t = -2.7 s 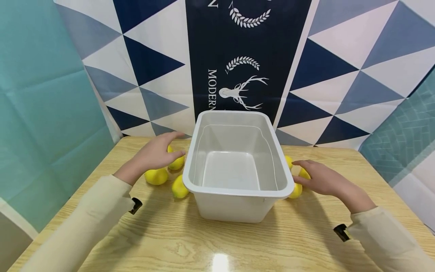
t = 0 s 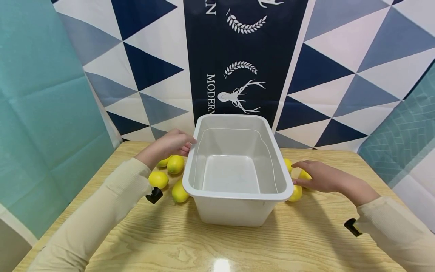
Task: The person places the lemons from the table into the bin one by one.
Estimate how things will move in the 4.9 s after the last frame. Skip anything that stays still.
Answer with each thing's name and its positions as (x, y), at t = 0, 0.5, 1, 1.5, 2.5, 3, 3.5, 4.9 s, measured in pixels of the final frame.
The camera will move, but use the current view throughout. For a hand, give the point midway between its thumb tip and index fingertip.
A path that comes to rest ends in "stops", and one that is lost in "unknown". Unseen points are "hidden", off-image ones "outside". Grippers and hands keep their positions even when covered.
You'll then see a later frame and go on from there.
right hand: (297, 175) (299, 175) (302, 179) (309, 183) (316, 184) (316, 184) (313, 182) (309, 182)

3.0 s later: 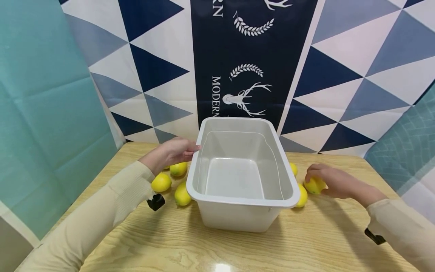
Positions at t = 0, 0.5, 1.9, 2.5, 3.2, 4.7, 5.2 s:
yellow lemon: (315, 184) (315, 183) (313, 184) (314, 186) (315, 180) (311, 168) (311, 162)
right hand: (322, 189) (319, 187) (314, 187) (316, 187) (319, 182) (314, 172) (315, 166)

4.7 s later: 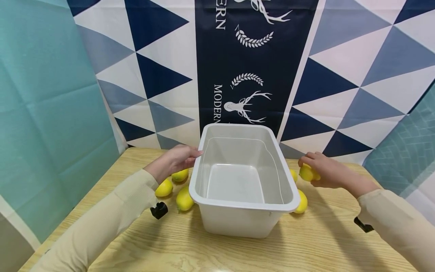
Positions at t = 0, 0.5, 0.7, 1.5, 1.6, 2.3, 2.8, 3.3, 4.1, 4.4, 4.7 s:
yellow lemon: (310, 173) (310, 167) (311, 165) (309, 157) (308, 156) (307, 148) (297, 141) (284, 136) (266, 133) (259, 132) (254, 131)
right hand: (313, 177) (314, 171) (315, 169) (312, 161) (312, 161) (310, 153) (301, 146) (288, 142) (271, 138) (265, 137) (260, 136)

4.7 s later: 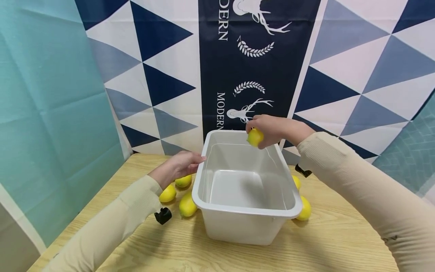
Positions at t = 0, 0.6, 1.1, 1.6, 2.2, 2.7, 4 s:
yellow lemon: (256, 137) (243, 136) (240, 142) (239, 148) (240, 155) (241, 160) (244, 160)
right hand: (262, 141) (250, 140) (243, 145) (241, 151) (240, 158) (242, 163) (245, 164)

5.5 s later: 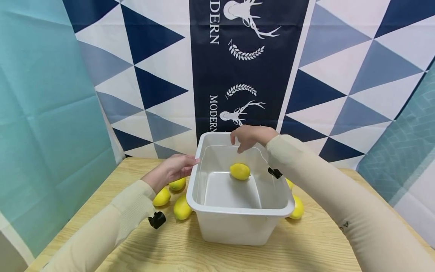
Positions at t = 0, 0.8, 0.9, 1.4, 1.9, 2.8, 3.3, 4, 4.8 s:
yellow lemon: (295, 208) (295, 208) (295, 208) (295, 208) (295, 208) (295, 208) (295, 208) (299, 211) (305, 211)
right hand: (243, 149) (260, 143) (263, 143) (273, 147) (282, 148) (293, 191) (297, 210) (302, 210) (306, 213)

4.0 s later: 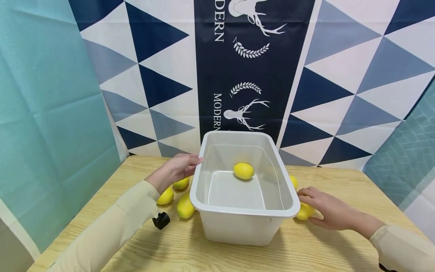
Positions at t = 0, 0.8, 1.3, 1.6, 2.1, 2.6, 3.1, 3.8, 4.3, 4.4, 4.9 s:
yellow lemon: (304, 210) (311, 211) (311, 210) (310, 209) (310, 206) (309, 198) (309, 191) (310, 180) (310, 176) (310, 175) (309, 167)
right hand: (307, 210) (311, 213) (313, 213) (310, 213) (311, 210) (310, 203) (311, 196) (312, 186) (313, 181) (314, 180) (313, 173)

